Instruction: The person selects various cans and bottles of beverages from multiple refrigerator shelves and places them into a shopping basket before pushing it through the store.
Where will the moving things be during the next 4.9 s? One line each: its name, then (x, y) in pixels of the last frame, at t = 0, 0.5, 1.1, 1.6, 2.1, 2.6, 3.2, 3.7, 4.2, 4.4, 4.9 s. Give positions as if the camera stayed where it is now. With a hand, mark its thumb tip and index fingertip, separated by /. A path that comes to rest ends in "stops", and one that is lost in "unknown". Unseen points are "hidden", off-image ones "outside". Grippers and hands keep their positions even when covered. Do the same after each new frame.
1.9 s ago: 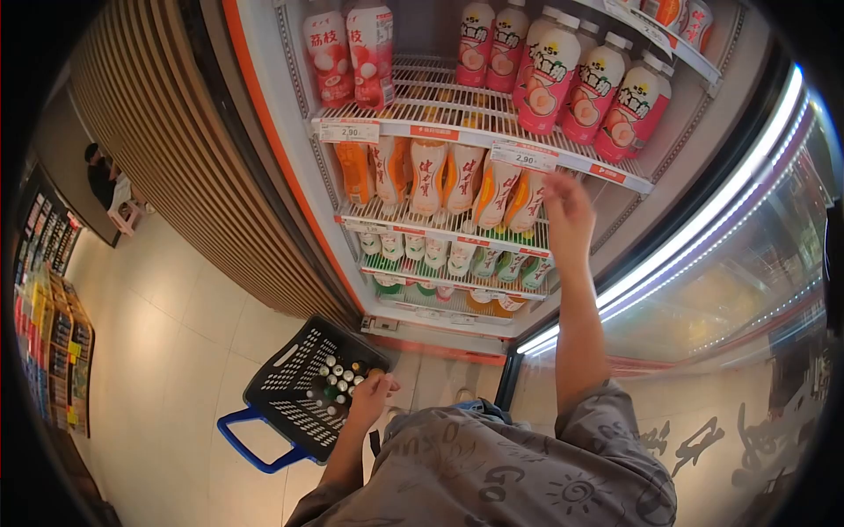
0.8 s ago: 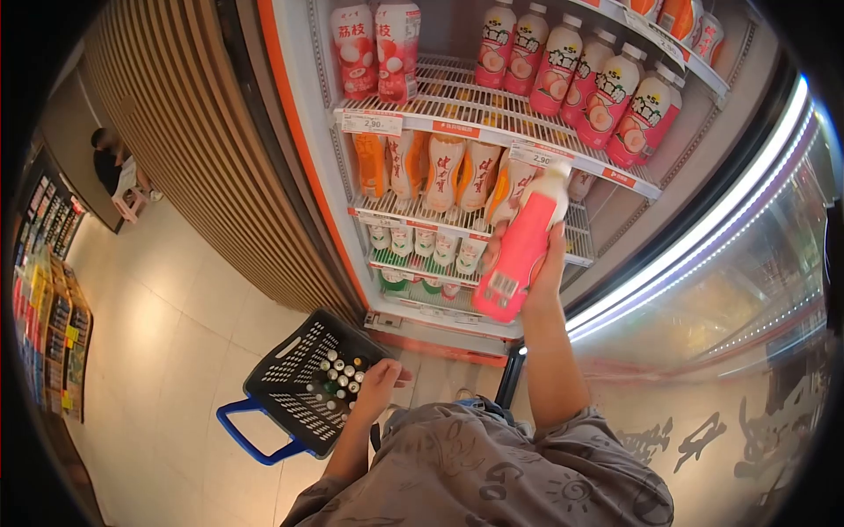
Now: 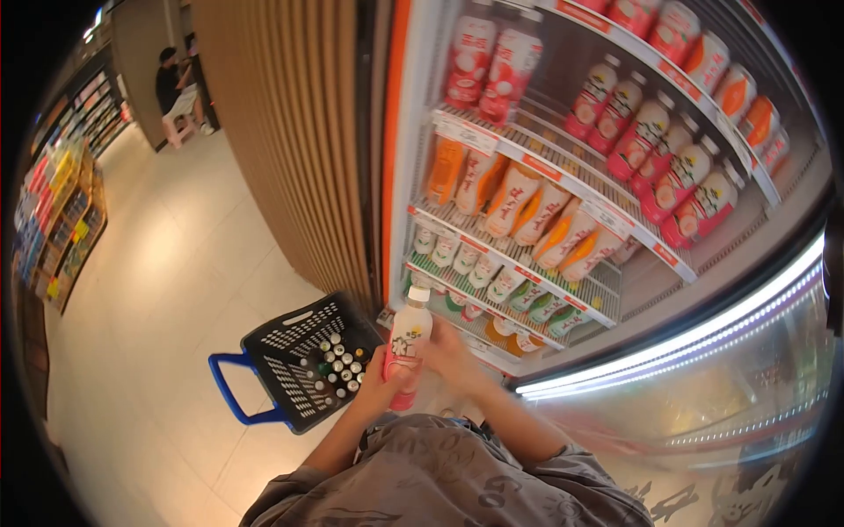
pink and white peach drink bottle: (407, 347) (343, 396) (354, 389) (401, 368) (356, 394) (310, 374) (308, 378) (317, 377) (322, 346) (324, 323) (348, 334)
red and white lychee drink bottle: (510, 69) (509, 67) (546, 105) (463, 322) (395, 366) (345, 363) (342, 335) (347, 345) stops
left hand: (407, 368)/(402, 350) (340, 414)/(340, 393) (355, 410)/(355, 387) (386, 370)/(423, 362) (338, 391)/(367, 382) (299, 375)/(318, 375) (299, 372)/(314, 380) (310, 373)/(318, 380) (322, 361)/(315, 355) (323, 365)/(321, 362) (325, 376)/(328, 375)
right hand: (414, 342)/(414, 315) (479, 71)/(533, 66) (536, 103)/(568, 85) (465, 331)/(459, 291) (392, 367)/(386, 334) (345, 355)/(346, 342) (340, 337)/(341, 328) (342, 343)/(344, 334) (313, 334)/(316, 329) (325, 324)/(324, 318) (348, 334)/(350, 330)

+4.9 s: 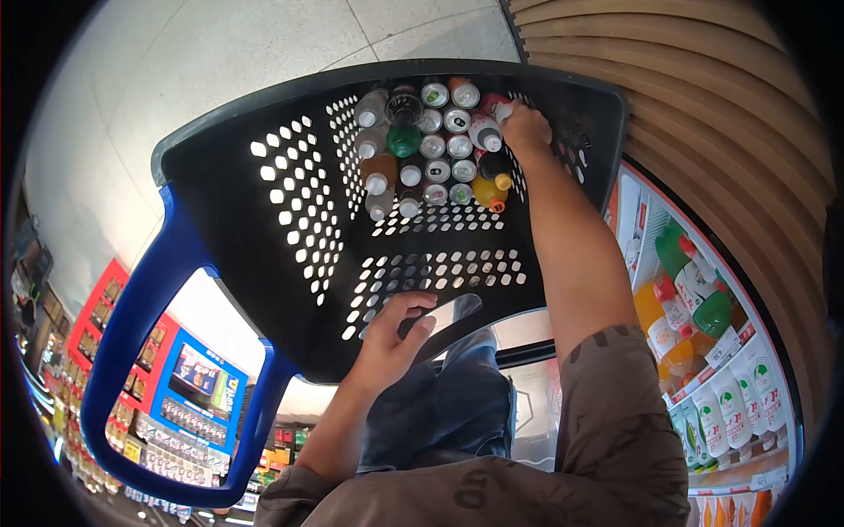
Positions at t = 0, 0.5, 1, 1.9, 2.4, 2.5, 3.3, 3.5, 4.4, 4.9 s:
pink and white peach drink bottle: (498, 111) (489, 94) stops
pink and white peach drink bottle: hidden hidden hidden hidden hidden hidden outside outside (511, 114) (486, 87)
left hand: (428, 320)/(430, 302) (451, 337)/(455, 331) (517, 479)/(512, 476) outside outside outside outside outside (410, 397)/(424, 390) (403, 385)/(418, 379)
right hand: (505, 119)/(512, 112) (494, 178)/(513, 149) (595, 481)/(616, 460) unknown

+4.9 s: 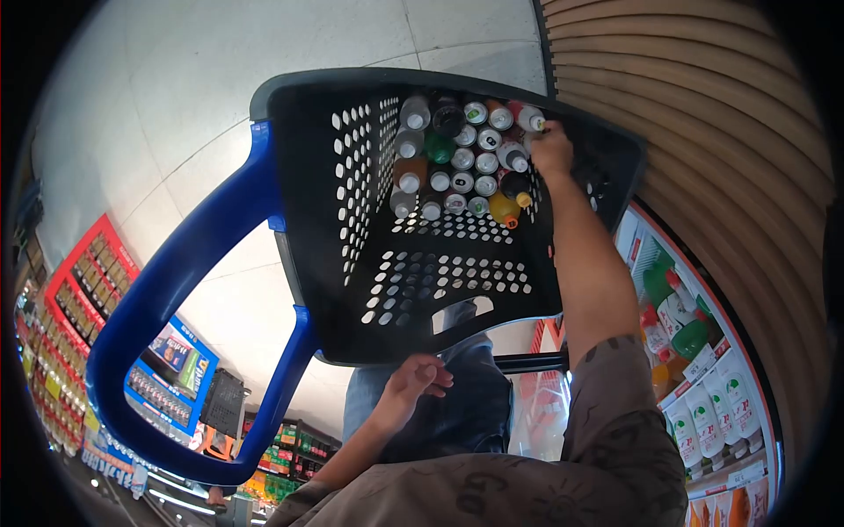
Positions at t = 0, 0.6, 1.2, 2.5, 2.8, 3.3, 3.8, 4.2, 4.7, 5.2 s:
pink and white peach drink bottle: (527, 117) (550, 163) (550, 163) hidden hidden hidden hidden hidden hidden hidden
black shopping basket with blue handle: (435, 211) (435, 211) (457, 231) (427, 113) (435, 94) (435, 94) (435, 94) (435, 94) (435, 94) (428, 114)
orange-framed glass refrigerator door: (538, 415) (538, 415) (538, 415) (538, 415) (538, 415) (538, 415) (538, 415) outside outside (665, 515)
left hand: (430, 367)/(440, 365) outside/(446, 516) (277, 500)/(257, 491) outside/(482, 526) (581, 505)/(573, 493) (594, 501)/(591, 490) outside/(508, 517) outside outside (366, 512)/(389, 497)
right hand: (534, 133)/(544, 125) (315, 395)/(303, 355) (235, 453)/(235, 442) (530, 504)/(562, 487) (593, 490)/(618, 480) outside outside outside outside outside

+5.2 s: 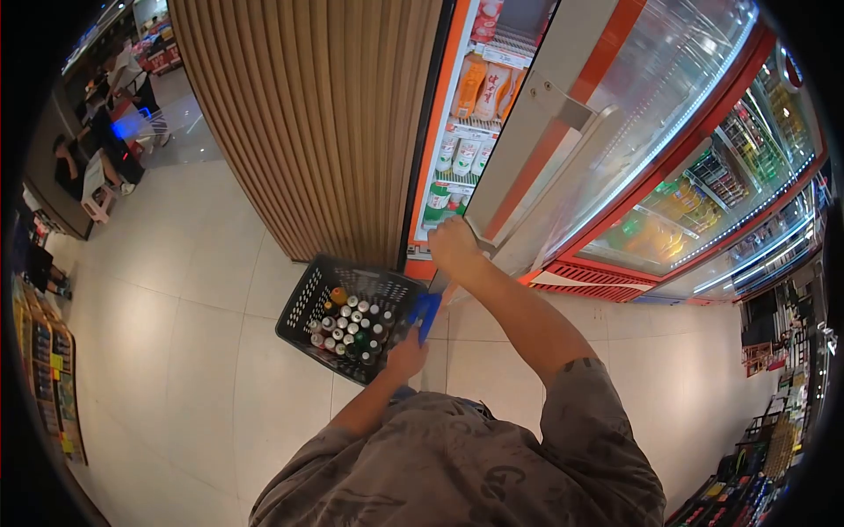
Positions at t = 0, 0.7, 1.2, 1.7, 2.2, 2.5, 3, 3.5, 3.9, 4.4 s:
black shopping basket with blue handle: (350, 319) (352, 321) (349, 320) (372, 328) (377, 349) (378, 352) (377, 354) (391, 351) (407, 351) (419, 353)
orange-framed glass refrigerator door: (593, 138) (499, 177) stops
left hand: (425, 345)/(417, 332) (427, 347)/(421, 333) (420, 359)/(411, 350) (380, 400)/(372, 410) (314, 408)/(307, 415) (301, 403)/(294, 408) (302, 414)/(297, 413) (305, 388)/(298, 385) (318, 359)/(307, 354) (333, 352)/(325, 343)
right hand: (439, 248)/(442, 244) (434, 332)/(425, 317) (424, 351)/(419, 324) (409, 408)/(410, 396) (340, 444)/(343, 436) (324, 440)/(327, 435) (312, 440)/(316, 434) (307, 416)/(313, 409) (305, 390)/(312, 381) (313, 378)/(323, 368)

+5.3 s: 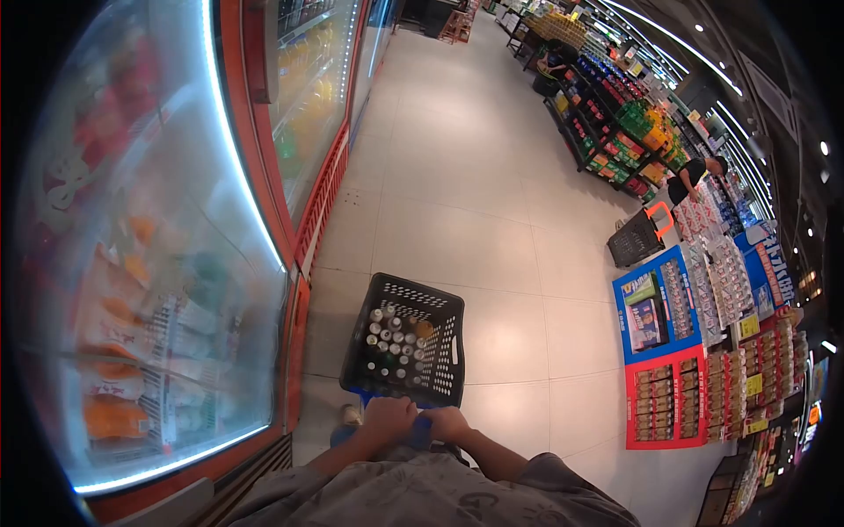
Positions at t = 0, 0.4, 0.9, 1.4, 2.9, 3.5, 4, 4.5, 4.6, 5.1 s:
black shopping basket with blue handle: (405, 339) (423, 296) (446, 248) (455, 210) (434, 128) (441, 103) (443, 92) (436, 80) (435, 77) (435, 69)
left hand: (413, 406)/(404, 412) (427, 352)/(416, 359) (441, 296)/(432, 305) (445, 242)/(435, 253) (437, 142)/(431, 150) (437, 116)/(431, 123) (439, 101)/(434, 105) (437, 89)/(432, 94) (437, 85)/(433, 91) (437, 74)/(433, 79)
right hand: (427, 431)/(420, 420) (439, 377)/(437, 370) (456, 314)/(453, 309) (460, 263)/(456, 261) (445, 161)/(443, 161) (447, 126)/(446, 130) (446, 112)/(445, 116) (443, 98)/(443, 101) (444, 95)/(444, 98) (442, 84)/(443, 87)

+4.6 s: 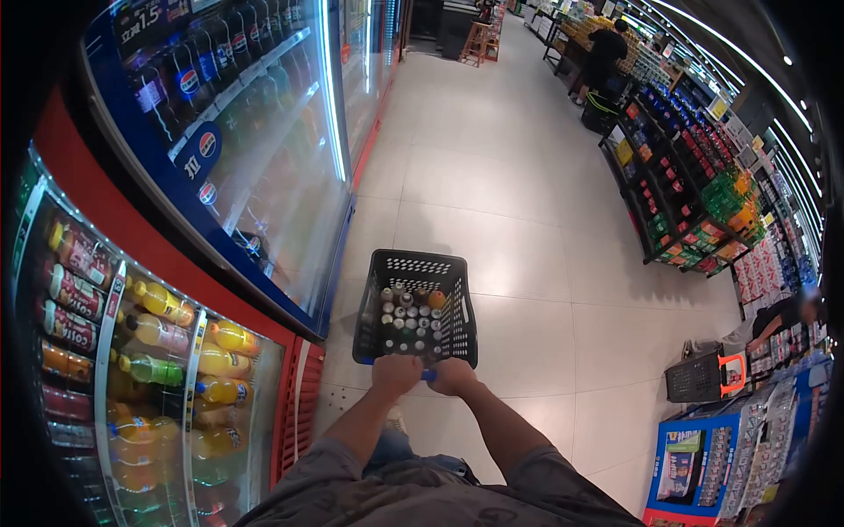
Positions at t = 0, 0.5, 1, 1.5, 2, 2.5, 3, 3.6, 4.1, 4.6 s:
black shopping basket with blue handle: (415, 308) (422, 252) (432, 188) (437, 151) (429, 123) (427, 109) (433, 89) (438, 74) (435, 59) (435, 50)
left hand: (417, 358)/(408, 368) (421, 291)/(413, 302) (422, 219)/(417, 230) (428, 171)/(421, 182) (430, 140)/(424, 150) (430, 119)/(424, 129) (431, 99)/(425, 107) (432, 80)/(426, 86) (435, 64)/(430, 70) (436, 53)/(432, 58)
right hand: (433, 382)/(435, 378) (435, 317)/(439, 316) (437, 241)/(438, 242) (440, 193)/(441, 196) (440, 159)/(442, 162) (439, 140)/(441, 142) (440, 111)/(443, 114) (439, 92)/(441, 96) (441, 74)/(443, 77) (443, 63)/(444, 65)

